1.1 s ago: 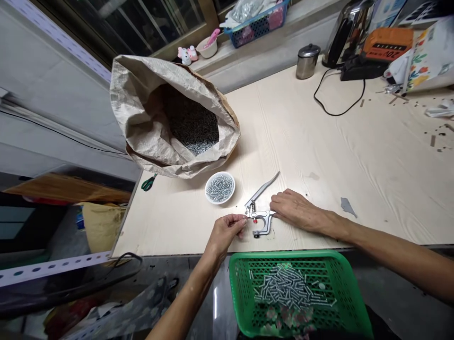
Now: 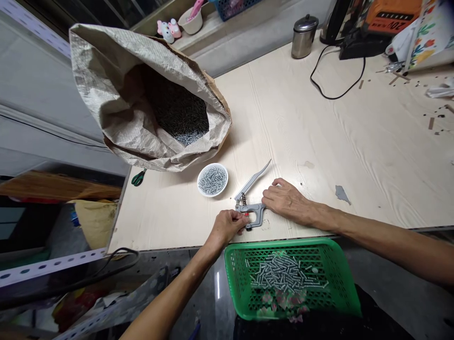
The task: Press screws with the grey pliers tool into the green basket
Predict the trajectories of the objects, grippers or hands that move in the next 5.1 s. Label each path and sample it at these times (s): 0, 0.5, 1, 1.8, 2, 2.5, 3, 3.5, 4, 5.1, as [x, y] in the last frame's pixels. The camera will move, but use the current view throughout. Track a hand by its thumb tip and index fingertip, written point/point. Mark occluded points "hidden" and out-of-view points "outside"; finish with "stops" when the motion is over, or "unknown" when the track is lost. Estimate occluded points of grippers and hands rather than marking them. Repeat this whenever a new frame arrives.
grey metal press pliers: [253, 202] [255, 203] [256, 204] [261, 204] [263, 204] [252, 208] [250, 204] stops
left hand: [252, 219]/[248, 225] [254, 220]/[250, 225] [254, 218]/[248, 227] [265, 206]/[264, 201] [266, 206]/[264, 201] [240, 220]/[236, 227] [239, 243]/[240, 243] [214, 175]/[216, 174] [212, 176]/[215, 178] [212, 193]/[215, 196]
right hand: [268, 196]/[269, 204] [271, 211]/[254, 182] [268, 209]/[259, 187] [271, 199]/[273, 199] [270, 202]/[271, 199] [265, 208]/[262, 203] [261, 204]/[262, 205] stops

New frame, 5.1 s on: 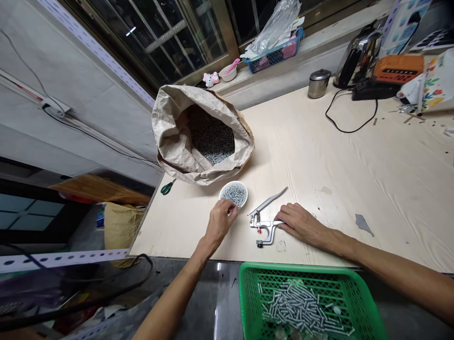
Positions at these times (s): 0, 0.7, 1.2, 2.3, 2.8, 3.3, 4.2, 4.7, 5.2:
grey metal press pliers: [267, 219] [267, 219] [267, 219] [269, 220] [269, 221] [268, 219] [270, 222] [282, 191] [270, 216]
small silver screw: [236, 208] [251, 218] [240, 219] [258, 236] [259, 236] [259, 239] [262, 239] [262, 235] [261, 232]
left hand: [234, 206]/[236, 209] [254, 220]/[252, 220] [244, 222]/[245, 223] [261, 235]/[259, 242] [265, 239]/[259, 242] [264, 239]/[259, 241] [265, 238]/[264, 242] [267, 240]/[270, 240] [262, 230]/[261, 232]
right hand: [278, 223]/[277, 223] [252, 219]/[252, 217] [245, 222]/[241, 227] [285, 223]/[287, 232] [284, 223]/[287, 229] [264, 249]/[259, 235] [280, 229]/[275, 226] [295, 200]/[288, 198] [286, 220]/[280, 219]

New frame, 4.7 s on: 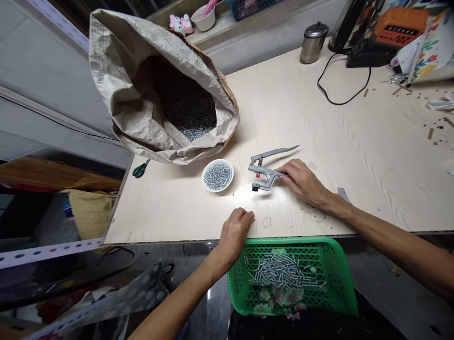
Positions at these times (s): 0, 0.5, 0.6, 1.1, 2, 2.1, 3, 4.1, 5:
grey metal press pliers: [267, 169] [255, 195] [255, 194] [256, 197] [257, 201] [258, 201] [258, 199] [257, 200] [258, 204]
small silver screw: [246, 215] [246, 211] [247, 212] [248, 214] [251, 220] [252, 221] [253, 221] [252, 219] [253, 224]
left hand: [252, 219]/[255, 218] [246, 210]/[246, 211] [249, 210]/[248, 212] [251, 212]/[248, 216] unknown
right hand: [280, 178]/[273, 176] [271, 198]/[265, 198] [271, 198]/[264, 199] [268, 200]/[266, 201] [266, 205]/[267, 204] [265, 200]/[262, 196] [274, 210]/[262, 199] [269, 207]/[270, 201] [274, 208]/[275, 212]

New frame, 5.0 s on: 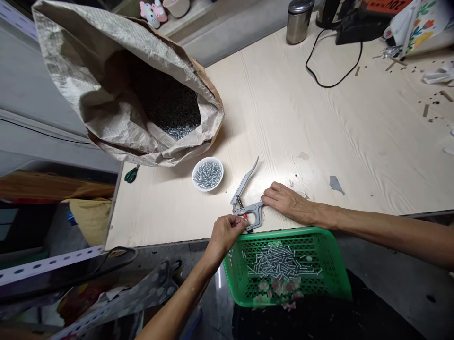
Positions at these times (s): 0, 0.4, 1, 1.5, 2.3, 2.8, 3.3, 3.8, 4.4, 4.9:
grey metal press pliers: [249, 201] [251, 203] [252, 202] [259, 198] [248, 201] [248, 199] [243, 195] [241, 198] stops
small silver screw: [246, 221] [247, 223] [246, 222] hidden hidden [237, 213] hidden hidden hidden hidden
small silver screw: hidden hidden hidden hidden hidden hidden hidden hidden [220, 199] [228, 214]
left hand: [251, 220]/[245, 230] [251, 220]/[245, 231] [250, 221]/[246, 232] [263, 204]/[262, 183] [282, 214]/[281, 213] [238, 211]/[230, 218] [234, 229]/[237, 238] [205, 174]/[208, 175] [221, 199]/[222, 200] [229, 213]/[230, 214]
right hand: [266, 203]/[267, 207] [268, 209]/[252, 184] [263, 207]/[255, 186] [271, 204]/[264, 188] [268, 175]/[269, 179] [265, 168]/[265, 174] [267, 167]/[265, 174] [268, 168]/[264, 176] [264, 167]/[261, 173] [263, 168]/[254, 174]

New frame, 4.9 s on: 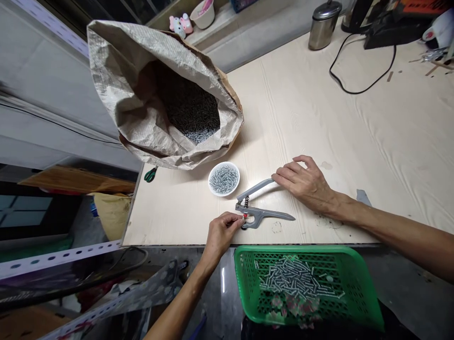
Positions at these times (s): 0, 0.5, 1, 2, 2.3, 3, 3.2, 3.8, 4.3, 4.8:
grey metal press pliers: [257, 206] [258, 213] [261, 218] [260, 218] [270, 215] [258, 198] [253, 199] [256, 197] [256, 195] [252, 196]
small silver screw: [243, 220] [245, 227] [247, 231] [247, 232] hidden hidden hidden [245, 215] [244, 212] hidden
left hand: [245, 219]/[245, 221] [250, 228]/[246, 231] [251, 230]/[248, 234] [250, 231]/[246, 235] [275, 225]/[275, 199] [258, 199]/[255, 187] [233, 211]/[235, 215] [243, 217]/[244, 215] [243, 218]/[245, 216] [293, 223]/[288, 198]
right hand: [284, 176]/[273, 181] [280, 182]/[275, 186] [278, 235]/[276, 192] [281, 224]/[280, 206] [280, 219]/[276, 202] [275, 205]/[266, 190] [271, 200]/[270, 198] [273, 197]/[274, 199] [273, 195]/[274, 197] [269, 175]/[264, 177]

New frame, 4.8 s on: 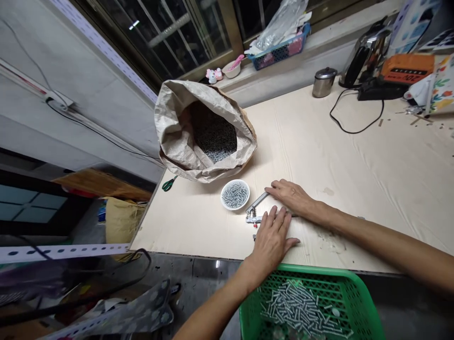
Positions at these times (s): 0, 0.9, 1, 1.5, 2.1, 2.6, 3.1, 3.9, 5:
grey metal press pliers: [260, 212] [261, 217] [261, 217] [261, 217] [260, 216] [262, 216] [263, 218] [264, 219] [276, 220]
left hand: [297, 241]/[293, 217] [232, 189]/[233, 194] [231, 189]/[232, 194] [235, 188]/[236, 190] [253, 229]/[252, 231] [255, 231]/[254, 235] [258, 233]/[255, 239] [258, 233]/[255, 240] [282, 220]/[278, 221]
right hand: [276, 194]/[271, 196] [270, 222]/[267, 217] [272, 222]/[268, 218] [273, 221]/[270, 217] [275, 218]/[279, 224] [276, 216]/[280, 223] [277, 215]/[279, 224] [279, 227]/[269, 201] [285, 216]/[287, 218]

